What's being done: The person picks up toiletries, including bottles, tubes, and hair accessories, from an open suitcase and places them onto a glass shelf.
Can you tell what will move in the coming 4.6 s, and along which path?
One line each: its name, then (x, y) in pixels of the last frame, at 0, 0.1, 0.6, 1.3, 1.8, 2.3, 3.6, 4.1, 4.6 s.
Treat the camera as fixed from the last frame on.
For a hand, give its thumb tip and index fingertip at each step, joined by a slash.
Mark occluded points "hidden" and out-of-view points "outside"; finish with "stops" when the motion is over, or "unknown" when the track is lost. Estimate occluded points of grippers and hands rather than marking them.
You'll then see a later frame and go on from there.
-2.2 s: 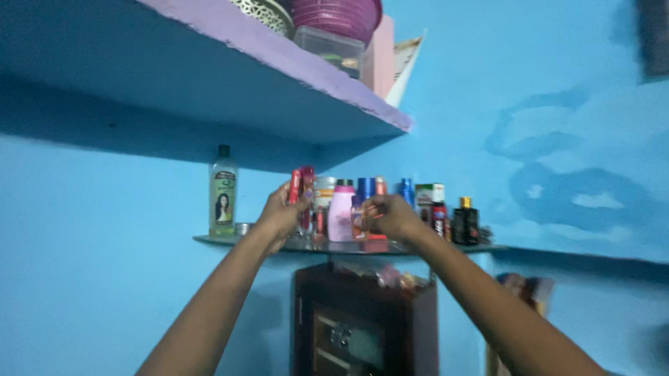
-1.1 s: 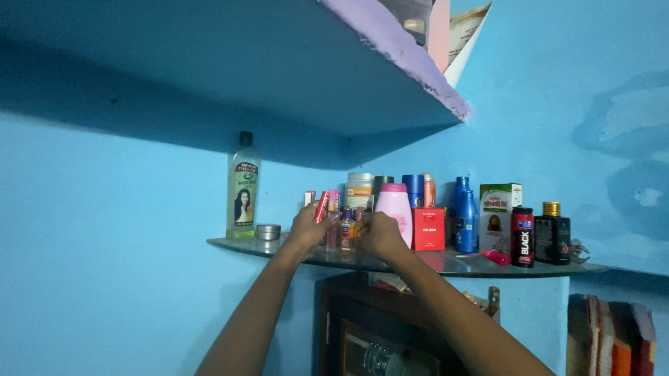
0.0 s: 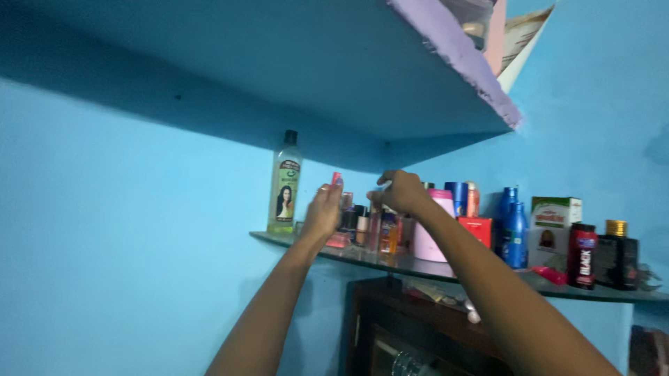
red lip balm stick: (336, 190) (345, 195) (360, 225) stops
dark pink lip gloss tube: (374, 221) (372, 222) (383, 179) (329, 165) (320, 204) (319, 208) (314, 205) stops
left hand: (337, 192)/(337, 195) (348, 195)/(353, 199) (360, 224)/(356, 219) (293, 184)/(296, 183) (301, 195)/(297, 194) (301, 197)/(301, 202) (318, 240)/(306, 228) (295, 225)/(276, 171) outside
right hand: (369, 196)/(382, 184) (367, 198)/(377, 193) (385, 150)/(394, 151) (342, 138)/(345, 140) (327, 189)/(325, 187) (324, 194)/(324, 191) (433, 209)/(437, 202) (346, 202)/(353, 178) outside

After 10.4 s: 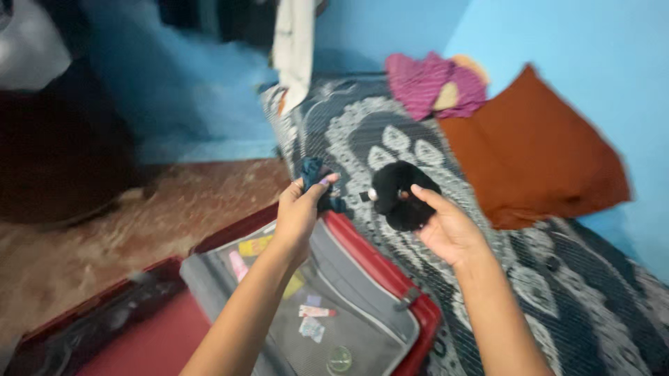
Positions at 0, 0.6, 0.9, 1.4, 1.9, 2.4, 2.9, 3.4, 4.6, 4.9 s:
black scrunchie: (403, 195) outside hidden hidden hidden hidden hidden hidden hidden hidden
teal satin scrunchie: (317, 178) outside hidden hidden hidden hidden hidden hidden hidden hidden
left hand: (325, 182)/(332, 177) outside unknown

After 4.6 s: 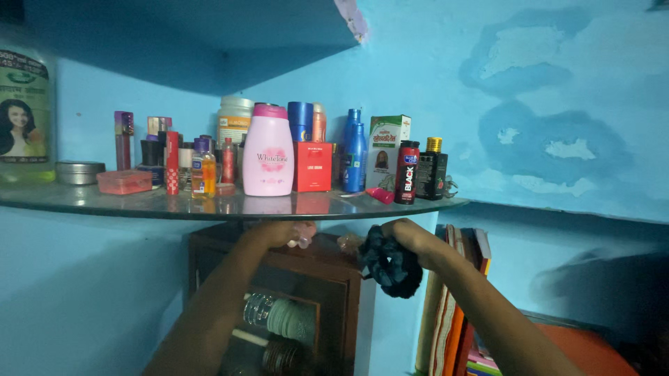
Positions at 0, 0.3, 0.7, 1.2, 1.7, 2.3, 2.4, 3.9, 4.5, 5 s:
black scrunchie: (398, 274) (402, 267) (410, 257) (399, 239) (388, 242) (358, 245) (357, 244) (362, 248) (384, 262) hidden
teal satin scrunchie: (389, 259) (392, 250) (403, 241) (405, 226) (397, 231) (358, 233) (356, 233) (361, 236) (386, 248) hidden
amber flower hair clip: (348, 244) (348, 244) (342, 240) (322, 245) (322, 245) (322, 245) (322, 245) (322, 245) (322, 245) hidden
left hand: (307, 235)/(312, 231) (311, 237)/(309, 241) (345, 250)/(351, 243) (345, 223)/(333, 217) (352, 203)/(343, 197) (340, 196)/(332, 190) (345, 202)/(337, 196) (354, 265)/(342, 234) (171, 361)/(162, 287) unknown
right hand: (384, 232)/(380, 239) (395, 222)/(390, 230) (413, 215)/(408, 224) (426, 207)/(411, 206) (416, 218)/(401, 213) (371, 225)/(366, 223) (369, 228)/(368, 224) (363, 242)/(381, 223) (275, 320)/(309, 273) unknown

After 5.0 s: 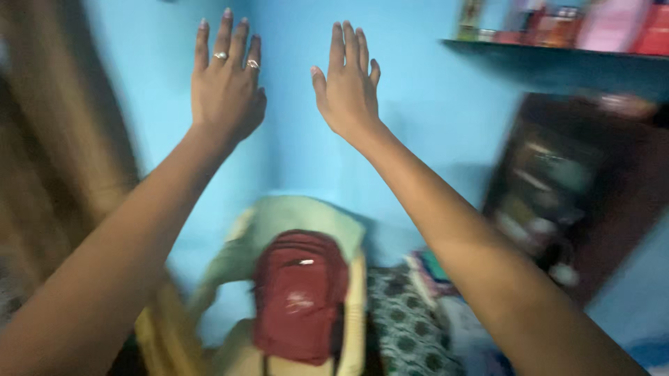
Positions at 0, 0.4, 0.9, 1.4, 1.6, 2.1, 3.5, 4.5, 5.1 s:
left hand: (254, 87)/(252, 36) outside unknown
right hand: (317, 73)/(340, 29) outside unknown

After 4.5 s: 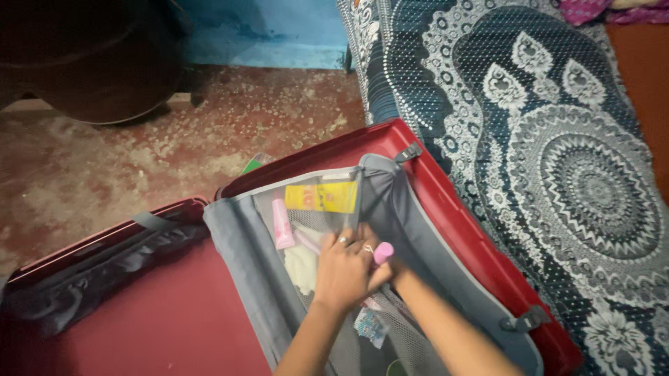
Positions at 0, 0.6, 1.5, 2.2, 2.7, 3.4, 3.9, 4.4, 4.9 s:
small pink cylindrical stick: (382, 254) (389, 260) (358, 235) (357, 232) (356, 229) hidden hidden hidden hidden
pink cream tube: (282, 223) (282, 223) (419, 244) (383, 239) (384, 242) (362, 252) (338, 247) (329, 253) (362, 262)
pink cream tube: hidden (326, 223) (447, 225) (402, 229) (387, 238) (362, 245) (344, 239) (338, 237) (369, 215)
small lavender cosmetic bottle: outside outside outside outside outside hidden hidden hidden (476, 213)
left hand: (388, 265)/(371, 248) (400, 273)/(386, 264) (366, 243)/(359, 233) (377, 231)/(376, 246) (379, 233)/(378, 241) (376, 253)/(366, 260) (357, 240)/(352, 251) (353, 242)/(349, 252) (383, 231)/(372, 235)
right hand: (352, 248)/(344, 241) (358, 261)/(353, 255) (425, 233)/(423, 238) (409, 229)/(395, 224) (383, 235)/(380, 234) (405, 286)/(399, 282) (399, 301)/(390, 283) (385, 266)/(388, 258) (457, 197)/(452, 188)

